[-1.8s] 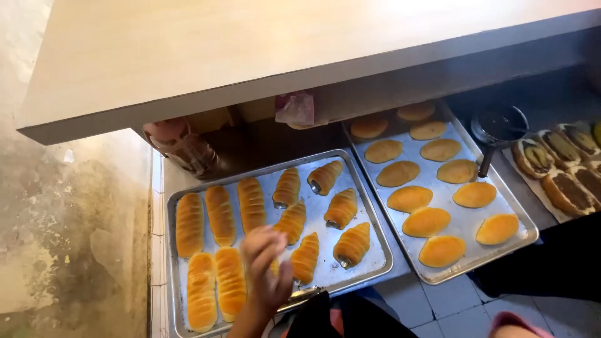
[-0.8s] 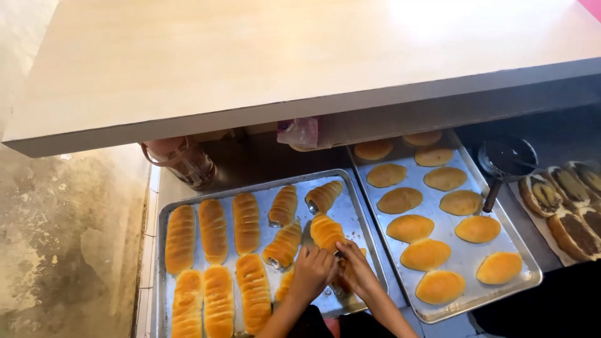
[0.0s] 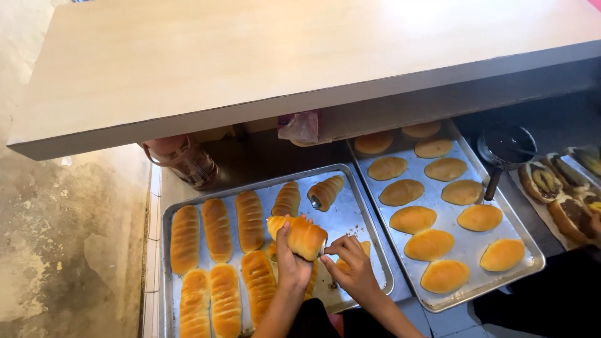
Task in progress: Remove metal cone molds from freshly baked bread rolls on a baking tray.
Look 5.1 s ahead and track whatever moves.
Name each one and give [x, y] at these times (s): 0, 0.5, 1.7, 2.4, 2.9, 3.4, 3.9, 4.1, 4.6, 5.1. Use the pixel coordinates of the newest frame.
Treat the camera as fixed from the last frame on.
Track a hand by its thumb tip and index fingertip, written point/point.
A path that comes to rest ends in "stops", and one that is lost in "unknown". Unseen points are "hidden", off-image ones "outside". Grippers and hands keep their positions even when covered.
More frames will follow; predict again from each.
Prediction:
cone-shaped spiral bread roll: [300, 236] [302, 238] [297, 246] [307, 248] [303, 239] [303, 243] [300, 248] [299, 246] [302, 248] [318, 251]
metal cone mold: [323, 247] [333, 254] hidden [341, 276] [332, 268] [332, 266] [329, 266] [328, 264] [330, 270] [346, 271]
left hand: [285, 225]/[290, 215] [300, 236]/[280, 212] [267, 237]/[275, 219] [272, 232]/[289, 221] [278, 249]/[294, 205] [286, 240]/[279, 208] [268, 231]/[272, 215] [261, 231]/[265, 220] [266, 229]/[267, 217] [284, 227]/[291, 210]
right hand: [324, 259]/[328, 251] [333, 256]/[334, 264] [335, 268]/[339, 263] [349, 264]/[347, 272] [336, 269]/[340, 268] [331, 267]/[335, 274] [329, 279]/[338, 285] [326, 282]/[335, 285] [330, 276]/[337, 288] [338, 279]/[344, 290]

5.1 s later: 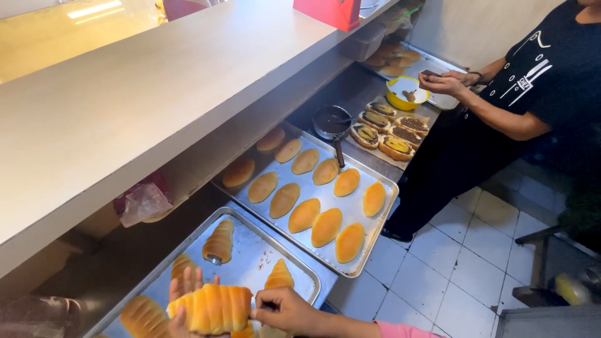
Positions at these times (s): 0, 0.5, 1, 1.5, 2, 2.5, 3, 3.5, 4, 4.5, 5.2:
cone-shaped spiral bread roll: [212, 309] [234, 269] [280, 266] [270, 306] [264, 303] [238, 314] [225, 314] [217, 322] [211, 314] [225, 290] [242, 269]
metal cone mold: [254, 306] [267, 278] [296, 264] [269, 292] [266, 288] [241, 302] [230, 295] [214, 306] [204, 299] [227, 242] [240, 172]
left hand: [181, 308]/[180, 287] [205, 286]/[225, 263] [280, 282]/[267, 244] [290, 321]/[280, 282] [285, 312]/[269, 277] [278, 319]/[270, 272] [280, 322]/[264, 274] [275, 329]/[259, 273] [270, 321]/[256, 269] [265, 300]/[245, 258] [247, 293]/[259, 258]
right hand: [253, 318]/[264, 323] [268, 287]/[276, 286] [295, 247]/[301, 254] [278, 304]/[282, 304] [276, 300]/[275, 297] [277, 304]/[273, 293] [263, 296]/[270, 292] [273, 294]/[264, 288] [264, 281]/[263, 273] [280, 225]/[284, 219] [270, 180]/[270, 181]

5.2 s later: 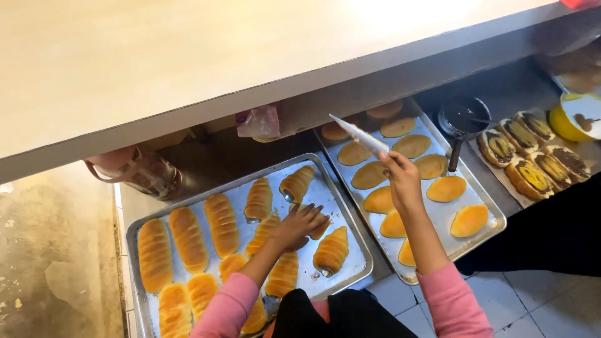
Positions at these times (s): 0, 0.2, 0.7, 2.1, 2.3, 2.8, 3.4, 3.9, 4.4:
cone-shaped spiral bread roll: [332, 250] [332, 250] [334, 246] [308, 270] [305, 275] [331, 284] [337, 278] [345, 267] [357, 285]
metal cone mold: [364, 138] [355, 107] [349, 101] [348, 108] stops
metal cone mold: [324, 271] [324, 271] hidden [340, 265] [336, 255] [336, 266] [337, 260] [349, 240] [341, 248]
left hand: [305, 243]/[330, 220] [316, 256]/[329, 228] [348, 273]/[339, 238] [285, 249]/[303, 215] [277, 246]/[293, 220] [291, 250]/[307, 236] [308, 254]/[318, 231] [295, 251]/[280, 226] [359, 268]/[342, 237]
right hand: [382, 157]/[380, 156] [374, 116]/[374, 112] [370, 111]/[372, 103] [338, 267]/[325, 255] [340, 268]/[347, 252] [356, 286]/[342, 280] [355, 286]/[344, 278] [360, 270]/[359, 264] [353, 264]/[357, 262]

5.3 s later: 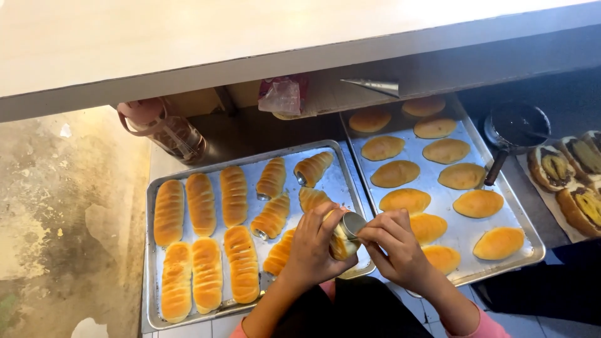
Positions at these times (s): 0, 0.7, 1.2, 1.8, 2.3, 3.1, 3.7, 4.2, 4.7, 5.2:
cone-shaped spiral bread roll: [340, 238] [344, 229] [353, 230] [365, 235] [347, 231] [343, 261] [331, 265] stops
metal cone mold: [377, 85] [377, 85] [377, 85] [377, 85] [377, 85] [377, 85] [377, 85] [383, 99] [370, 95] [370, 95]
metal cone mold: [352, 225] [358, 213] [365, 201] [373, 197] [414, 176] [431, 105] [427, 94] [396, 103] [393, 98] [393, 98]
metal cone mold: [269, 275] [269, 275] [269, 275] [269, 275] [269, 275] [269, 275] [269, 275] [269, 275] [269, 275] [277, 261]
left hand: [354, 249]/[342, 207] [363, 259]/[338, 198] [352, 263]/[357, 222] [360, 267]/[366, 221] [338, 259]/[346, 215] [328, 275]/[348, 246] [351, 177]/[356, 152] [368, 123]/[364, 92] [301, 200]/[294, 194] [293, 261]/[267, 245]
right hand: [366, 239]/[363, 232] [371, 227]/[370, 221] [380, 214]/[383, 213] [398, 206]/[402, 204] [453, 185]/[456, 177] [456, 126]/[454, 126] [450, 106]/[447, 107] [400, 114]/[398, 113] [392, 154]/[390, 148] [320, 227]/[317, 223]

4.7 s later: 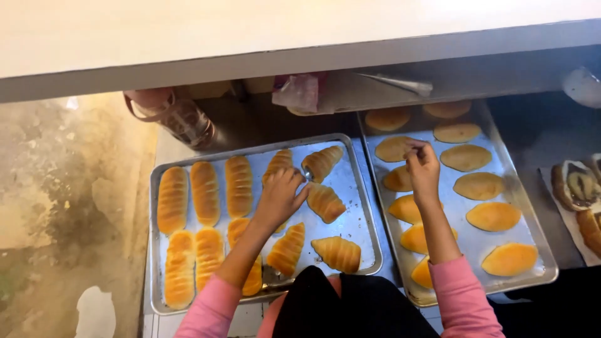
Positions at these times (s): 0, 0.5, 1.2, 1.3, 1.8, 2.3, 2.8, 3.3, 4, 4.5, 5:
cone-shaped spiral bread roll: [286, 249] [285, 242] [274, 223] [276, 232] [286, 235] [291, 233] [319, 256] [324, 257] [334, 239] [327, 232] [290, 241]
metal cone mold: [273, 273] [284, 255] [296, 235] [302, 243] [311, 241] [323, 241] [327, 251] [335, 256] [350, 242] [362, 220] [475, 111]
left hand: [311, 190]/[304, 183] [296, 248]/[271, 229] [271, 211]/[280, 199] [269, 209]/[288, 196] [279, 209]/[291, 203] [275, 210]/[272, 200] [340, 265]/[330, 221] [337, 259]/[327, 216] [339, 250]/[325, 204] [329, 246]/[327, 204] [284, 232]/[297, 228]
right hand: [409, 149]/[408, 142] [327, 217]/[324, 213] [314, 245]/[314, 234] [313, 248]/[309, 234] [323, 250]/[313, 238] [326, 247]/[331, 247] [333, 238]/[339, 243] [341, 253]/[344, 249] [351, 228]/[358, 232] [379, 203]/[383, 208] [494, 117]/[489, 124]

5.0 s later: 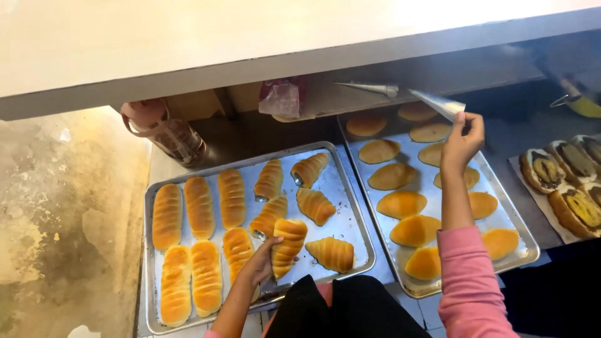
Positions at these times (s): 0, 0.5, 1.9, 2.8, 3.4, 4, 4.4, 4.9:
cone-shaped spiral bread roll: [287, 244] [285, 271] [315, 275] stops
cone-shaped spiral bread roll: [269, 215] [269, 215] [292, 220] [325, 229] [482, 253] [398, 243] hidden hidden
metal cone mold: [441, 105] [405, 98] [406, 119] stops
metal cone mold: [258, 234] [258, 234] [278, 242] [308, 248] [329, 252] [455, 276] [503, 318] hidden
left hand: [281, 237]/[294, 234] [286, 268]/[295, 253] [281, 226]/[269, 212] [283, 204]/[288, 212] [307, 207]/[307, 191] [306, 176]/[316, 162] [305, 187]/[325, 187] [327, 198]/[329, 186]
right hand: [461, 111]/[458, 118] [418, 101]/[417, 103] [377, 174]/[391, 159] [357, 229]/[352, 224] [325, 235]/[331, 207] [354, 228]/[354, 216] [349, 241]/[343, 231] [354, 227]/[353, 219]

